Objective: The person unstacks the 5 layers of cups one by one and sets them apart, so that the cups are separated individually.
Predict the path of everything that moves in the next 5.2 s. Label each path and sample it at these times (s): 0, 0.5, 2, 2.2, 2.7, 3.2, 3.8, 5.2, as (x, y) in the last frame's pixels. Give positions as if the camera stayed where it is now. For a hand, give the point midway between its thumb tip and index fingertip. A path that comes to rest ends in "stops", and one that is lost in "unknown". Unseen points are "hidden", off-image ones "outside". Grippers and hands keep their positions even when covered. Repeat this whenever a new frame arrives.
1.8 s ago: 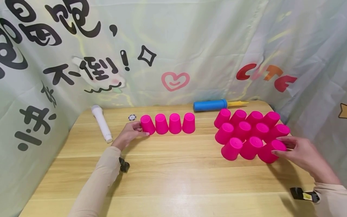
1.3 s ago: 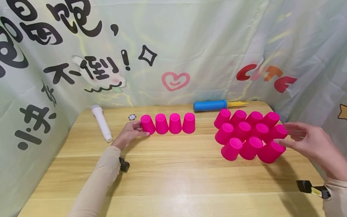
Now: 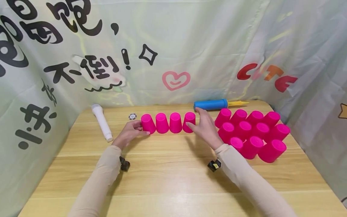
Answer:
pink plastic cup: (189, 122) (190, 122) (289, 123) (304, 128) (307, 142) (296, 151) (292, 149) (293, 149)
right hand: (194, 116) (193, 116) (299, 116) (316, 121) (316, 136) (308, 144) (302, 143) (204, 128)

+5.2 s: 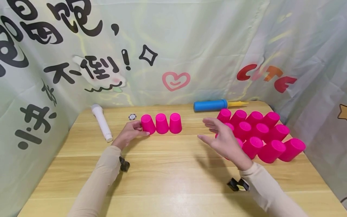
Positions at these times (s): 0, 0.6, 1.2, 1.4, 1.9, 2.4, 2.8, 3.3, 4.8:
pink plastic cup: (175, 123) (175, 123) (176, 122) (182, 121) (200, 116) stops
right hand: (204, 129) (180, 120) (178, 119) (185, 117) (203, 113) (206, 113) (208, 110) (199, 107) (163, 119)

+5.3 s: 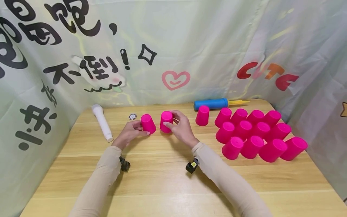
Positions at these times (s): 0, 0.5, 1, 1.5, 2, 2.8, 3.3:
pink plastic cup: (166, 122) (184, 124) (198, 127) (203, 127) stops
right hand: (169, 117) (188, 120) (203, 122) (209, 123) (208, 117) (171, 114) unknown

